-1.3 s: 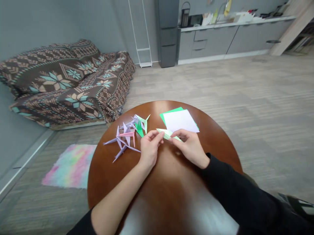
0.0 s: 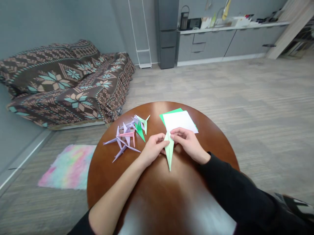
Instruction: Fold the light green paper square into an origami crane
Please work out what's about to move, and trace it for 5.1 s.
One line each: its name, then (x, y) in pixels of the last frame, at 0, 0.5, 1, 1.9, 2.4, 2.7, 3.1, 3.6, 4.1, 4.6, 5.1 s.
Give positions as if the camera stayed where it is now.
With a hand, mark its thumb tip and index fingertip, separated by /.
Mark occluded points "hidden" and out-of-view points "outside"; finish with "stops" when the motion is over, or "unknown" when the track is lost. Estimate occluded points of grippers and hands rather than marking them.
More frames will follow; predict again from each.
light green folded paper: (169, 148) (165, 146) (168, 140) (170, 146) (169, 140) (168, 146) (170, 136) (169, 133) stops
left hand: (172, 142)/(171, 144) (169, 138)/(171, 141) (170, 138)/(171, 140) (168, 145)/(167, 147) (168, 140)/(166, 142) (170, 144)/(167, 146) (160, 137)/(163, 139) (167, 135)/(168, 131) (166, 136)/(167, 137) (169, 138)/(168, 135) (171, 138)/(170, 137)
right hand: (170, 135)/(171, 135) (171, 135)/(172, 138) (173, 134)/(176, 136) (177, 144)/(175, 146) (174, 136)/(174, 137) (172, 138)/(175, 140) (179, 129)/(182, 131) (175, 131)/(178, 131) (174, 136)/(174, 135) (173, 139)/(174, 135) (174, 136)/(176, 138)

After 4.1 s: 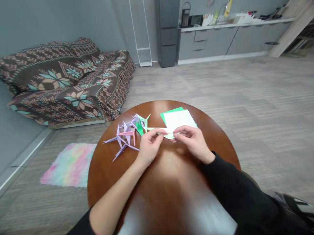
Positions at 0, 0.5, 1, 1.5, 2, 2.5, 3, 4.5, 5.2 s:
right hand: (174, 135)/(175, 134) (174, 138)/(174, 134) (174, 135)/(176, 137) (173, 137)/(176, 140) (172, 137)/(180, 135) (173, 134)/(175, 134) (174, 135)/(176, 134) (173, 137)/(174, 142) (175, 135)/(173, 141)

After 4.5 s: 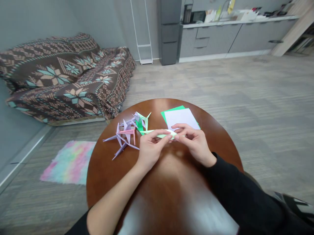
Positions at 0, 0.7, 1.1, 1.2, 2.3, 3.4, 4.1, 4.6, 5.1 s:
left hand: (173, 136)/(171, 134) (168, 133)/(169, 130) (168, 132)/(168, 131) (167, 132)/(168, 129) (167, 131)/(164, 132) (170, 135)/(157, 119) (173, 136)/(171, 135) (169, 135)/(168, 140) (170, 133)/(168, 137)
right hand: (175, 136)/(175, 141) (177, 134)/(175, 140) (177, 132)/(174, 139) (175, 134)/(175, 138) (174, 135)/(174, 137) (171, 138)/(172, 140) (171, 137)/(175, 142) (169, 139)/(173, 145) (169, 141)/(172, 146)

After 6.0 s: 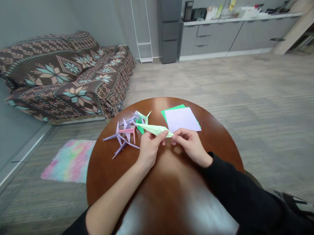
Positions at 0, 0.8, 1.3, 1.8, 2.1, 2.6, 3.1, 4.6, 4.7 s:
light green folded paper: (158, 130) (165, 128) (164, 127) (164, 128) (173, 139) (176, 142) (169, 139) (169, 129) (170, 129)
left hand: (168, 131)/(166, 130) (172, 137)/(169, 135) (173, 138)/(169, 137) (172, 137)/(171, 135) (177, 142)/(177, 148) (177, 140)/(174, 146) (167, 128)/(173, 131) (172, 134)/(171, 133) (172, 135)/(170, 133)
right hand: (172, 137)/(173, 140) (170, 141)/(171, 145) (169, 143)/(171, 145) (173, 138)/(171, 141) stops

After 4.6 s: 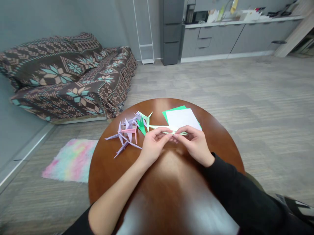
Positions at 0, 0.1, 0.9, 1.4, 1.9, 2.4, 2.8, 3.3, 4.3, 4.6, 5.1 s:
left hand: (174, 134)/(173, 134) (174, 135)/(172, 134) (175, 136)/(173, 138) (173, 134)/(171, 133) (173, 135)/(171, 133) (172, 134)/(170, 132) (171, 133)/(171, 131) (172, 134)/(171, 132) (173, 135)/(170, 132) (173, 134)/(169, 132) (169, 131)/(165, 129)

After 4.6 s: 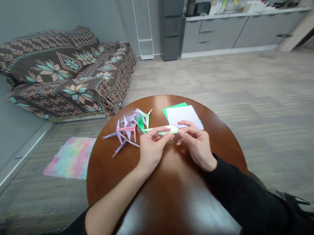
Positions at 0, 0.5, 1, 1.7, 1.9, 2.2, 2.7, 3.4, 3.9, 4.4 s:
left hand: (174, 133)/(169, 130) (169, 130)/(165, 128) (173, 134)/(170, 133) (175, 134)/(171, 131) (175, 134)/(170, 132) (167, 130)/(163, 128) (173, 135)/(174, 131) (175, 134)/(170, 127) (178, 135)/(161, 113) (175, 134)/(171, 138)
right hand: (180, 131)/(178, 134) (180, 130)/(181, 131) (179, 134)/(179, 134) (181, 132)/(182, 134) (181, 130)/(181, 133) (189, 124)/(189, 127) (178, 132)/(179, 136) (180, 133)/(179, 134) (174, 133)/(174, 137) (171, 137)/(172, 144)

